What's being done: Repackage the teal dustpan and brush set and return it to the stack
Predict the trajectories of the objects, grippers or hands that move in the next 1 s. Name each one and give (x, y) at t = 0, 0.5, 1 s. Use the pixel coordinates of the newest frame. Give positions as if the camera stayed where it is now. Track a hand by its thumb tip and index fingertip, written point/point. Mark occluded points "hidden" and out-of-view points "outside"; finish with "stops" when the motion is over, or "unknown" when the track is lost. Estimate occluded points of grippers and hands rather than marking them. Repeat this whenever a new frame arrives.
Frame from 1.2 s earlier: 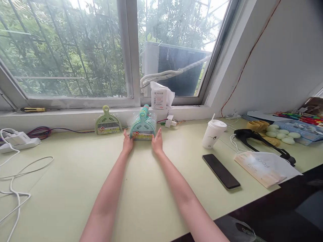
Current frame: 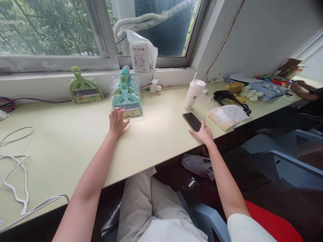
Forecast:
teal dustpan and brush set: (127, 106) (121, 101) (125, 97)
black smartphone: (193, 122) (188, 129) (183, 128)
left hand: (129, 119)/(127, 114) (133, 110)/(133, 110) (131, 108)/(133, 108)
right hand: (190, 129)/(204, 118) (187, 137)/(195, 126) (182, 138)/(190, 126)

